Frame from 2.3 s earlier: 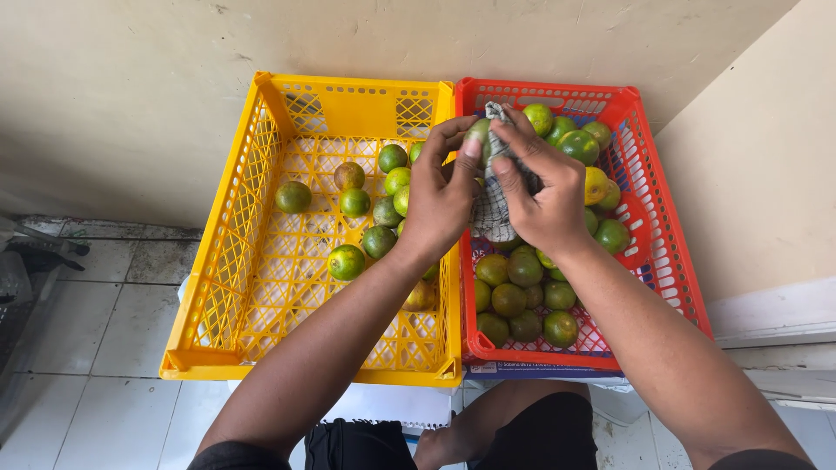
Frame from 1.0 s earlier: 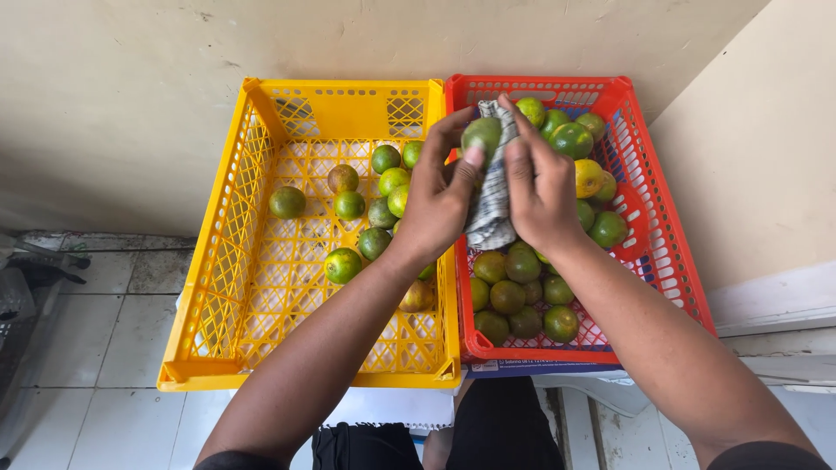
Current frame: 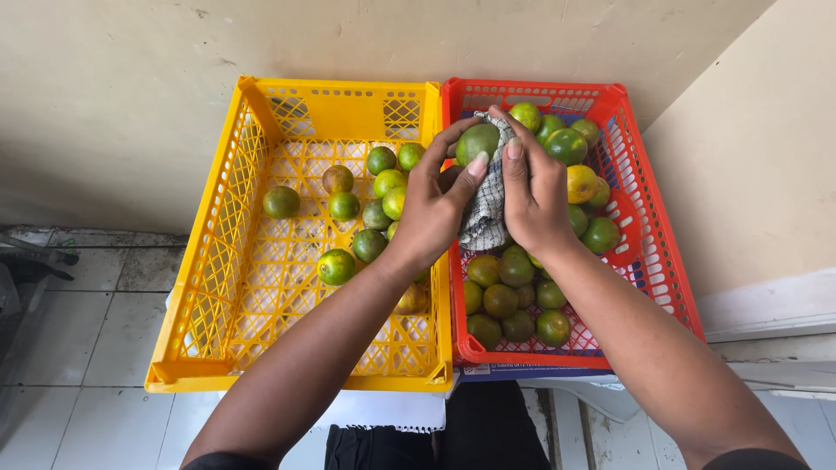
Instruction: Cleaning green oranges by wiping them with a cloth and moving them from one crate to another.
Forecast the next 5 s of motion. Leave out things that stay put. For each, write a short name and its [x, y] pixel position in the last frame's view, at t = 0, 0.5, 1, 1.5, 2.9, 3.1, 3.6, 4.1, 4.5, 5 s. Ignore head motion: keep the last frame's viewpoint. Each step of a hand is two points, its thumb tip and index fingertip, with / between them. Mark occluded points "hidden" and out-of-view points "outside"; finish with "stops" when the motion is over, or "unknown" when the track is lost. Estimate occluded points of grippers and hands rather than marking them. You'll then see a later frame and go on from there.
left hand: [483, 161]/[477, 117] [462, 153]/[463, 108] [446, 147]/[464, 129] [467, 152]/[469, 118] [439, 142]/[457, 123] [468, 157]/[473, 119] [472, 159]/[475, 118] [462, 147]/[469, 112] [457, 145]/[466, 115] [474, 154]/[474, 110]
right hand: [515, 143]/[490, 100] [481, 171]/[479, 120] [484, 172]/[481, 118] [490, 164]/[485, 117] [476, 183]/[475, 120] [495, 171]/[486, 118] [483, 176]/[482, 126] [481, 173]/[478, 127] [477, 171]/[488, 113] [486, 168]/[492, 112]

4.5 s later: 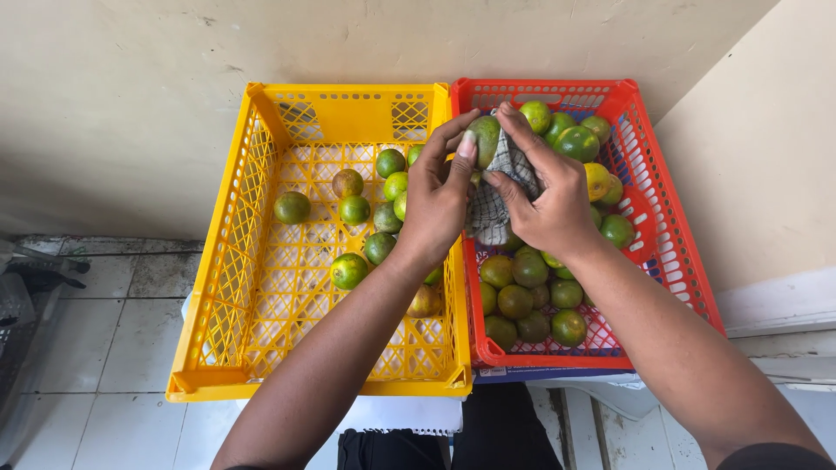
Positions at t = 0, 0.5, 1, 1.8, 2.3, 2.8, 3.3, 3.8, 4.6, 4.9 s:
checked grey-white cloth: [499, 180] [492, 195] [498, 202] [494, 189] [499, 184] [494, 189] [493, 192] [498, 194] [501, 196] [504, 176]
left hand: [466, 144]/[476, 114] [484, 153]/[483, 108] [489, 152]/[495, 120] [462, 142]/[472, 127] [461, 141]/[479, 120] [467, 148]/[481, 138] [476, 150]/[481, 127] [472, 153]/[479, 137] [486, 160]/[479, 126] [477, 154]/[477, 122]
right hand: [488, 170]/[499, 111] [498, 167]/[503, 110] [512, 159]/[505, 108] [492, 167]/[492, 115] [493, 169]/[496, 116] [486, 172]/[480, 124] [487, 167]/[491, 118] [501, 165]/[504, 132] [505, 152]/[493, 120] [496, 158]/[495, 117]

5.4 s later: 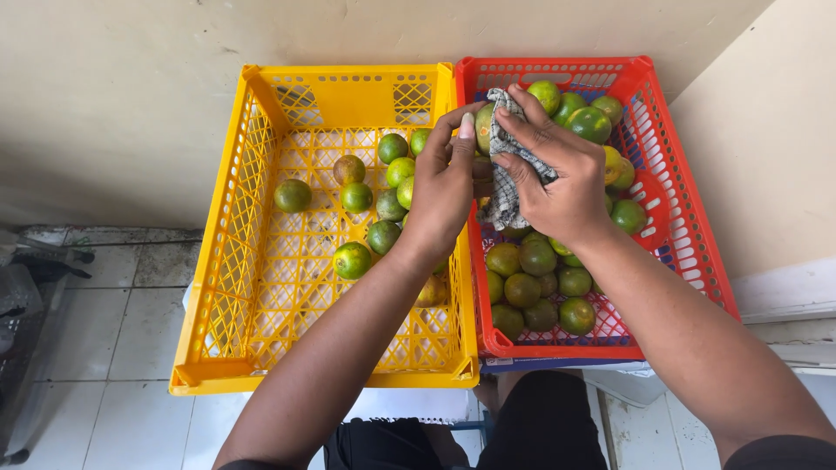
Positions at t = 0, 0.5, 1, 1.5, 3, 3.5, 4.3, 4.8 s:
checked grey-white cloth: [509, 159] [512, 152] [512, 160] [506, 164] [510, 179] [510, 188] [510, 187] [525, 228]
dark green orange: [489, 127] [487, 123] [489, 131] [490, 133] [502, 133] [505, 143] [473, 139] [382, 160]
left hand: [468, 128]/[485, 112] [464, 128]/[473, 105] [456, 130]/[471, 110] [466, 126]/[473, 113] [491, 137]/[485, 109] [500, 140]/[503, 113] [464, 131]/[462, 110] [407, 174]/[395, 162]
right hand: [498, 159]/[499, 113] [499, 143]/[497, 100] [497, 148]/[495, 101] [491, 155]/[491, 108] [518, 134]/[500, 101] [525, 131]/[501, 109] [508, 146]/[488, 122] [515, 201]/[509, 184]

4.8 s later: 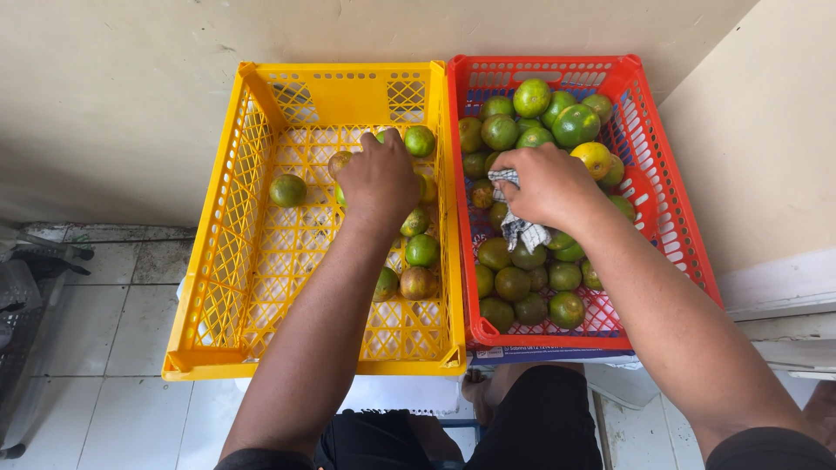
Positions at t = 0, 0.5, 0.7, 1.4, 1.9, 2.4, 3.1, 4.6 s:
checked grey-white cloth: [517, 218] [543, 257] [548, 266] [534, 263] [554, 280] [531, 197] [524, 156] [510, 138]
dark green orange: [375, 150] [361, 164] stops
bright yellow-green orange: hidden hidden hidden hidden hidden [499, 152] [480, 121] [479, 120]
left hand: [401, 166]/[389, 154] [434, 192]/[431, 173] [429, 184]/[409, 184] [452, 155]/[439, 162] [465, 158]/[451, 157] [495, 142]/[482, 141] [474, 123]/[470, 112] [474, 116]/[472, 105]
right hand: [507, 191]/[501, 174] [505, 258]/[500, 240] [511, 282]/[506, 255] [497, 259]/[501, 252] [511, 300]/[514, 262] [502, 142]/[502, 160] [557, 133]/[552, 57] [516, 94]/[518, 128]

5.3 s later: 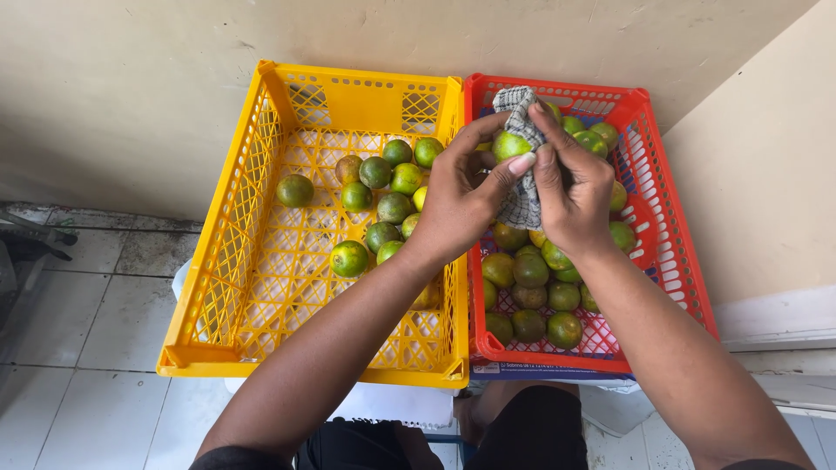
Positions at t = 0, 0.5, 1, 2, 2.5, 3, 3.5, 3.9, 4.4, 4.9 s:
checked grey-white cloth: [521, 170] [528, 181] [527, 187] [521, 191] [524, 186] [522, 190] [519, 183] [527, 190] [530, 184] [516, 189]
left hand: [523, 158]/[513, 118] [523, 167]/[518, 120] [524, 165]/[516, 124] [519, 162]/[515, 127] [514, 157]/[514, 119] [519, 162]/[512, 124] [500, 144]/[507, 122] [514, 152]/[519, 124] [520, 162]/[524, 108] [509, 157]/[513, 124]
right hand: [544, 154]/[531, 112] [559, 144]/[538, 108] [552, 144]/[532, 111] [546, 145]/[530, 116] [543, 148]/[535, 117] [541, 152]/[532, 122] [519, 164]/[526, 123] [539, 153]/[530, 128] [554, 152]/[540, 109] [531, 159]/[525, 122]

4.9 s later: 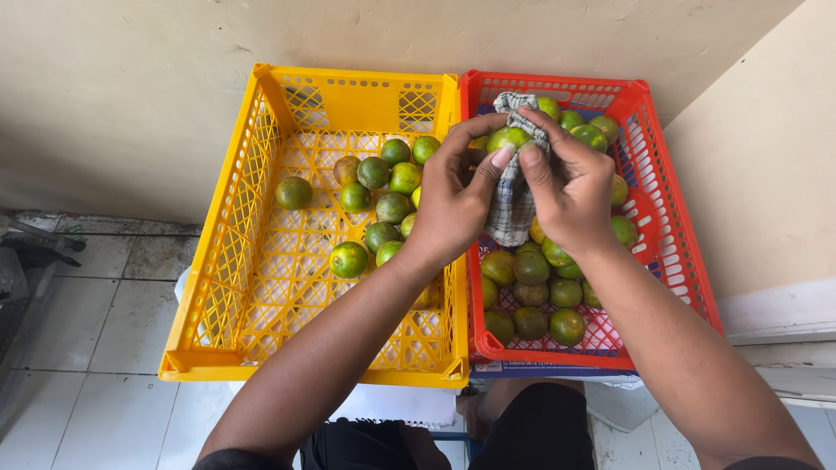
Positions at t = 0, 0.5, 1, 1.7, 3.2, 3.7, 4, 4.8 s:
left hand: [504, 150]/[507, 116] [486, 138]/[499, 118] [495, 141]/[500, 119] [523, 160]/[527, 118] [520, 161]/[510, 121] [524, 158]/[519, 124] [497, 150]/[498, 123] [511, 152]/[493, 122]
right hand: [526, 152]/[519, 114] [518, 158]/[518, 116] [518, 151]/[516, 119] [554, 133]/[531, 111] [550, 134]/[525, 108] [552, 136]/[527, 113] [521, 149]/[515, 124] [539, 140]/[521, 112]

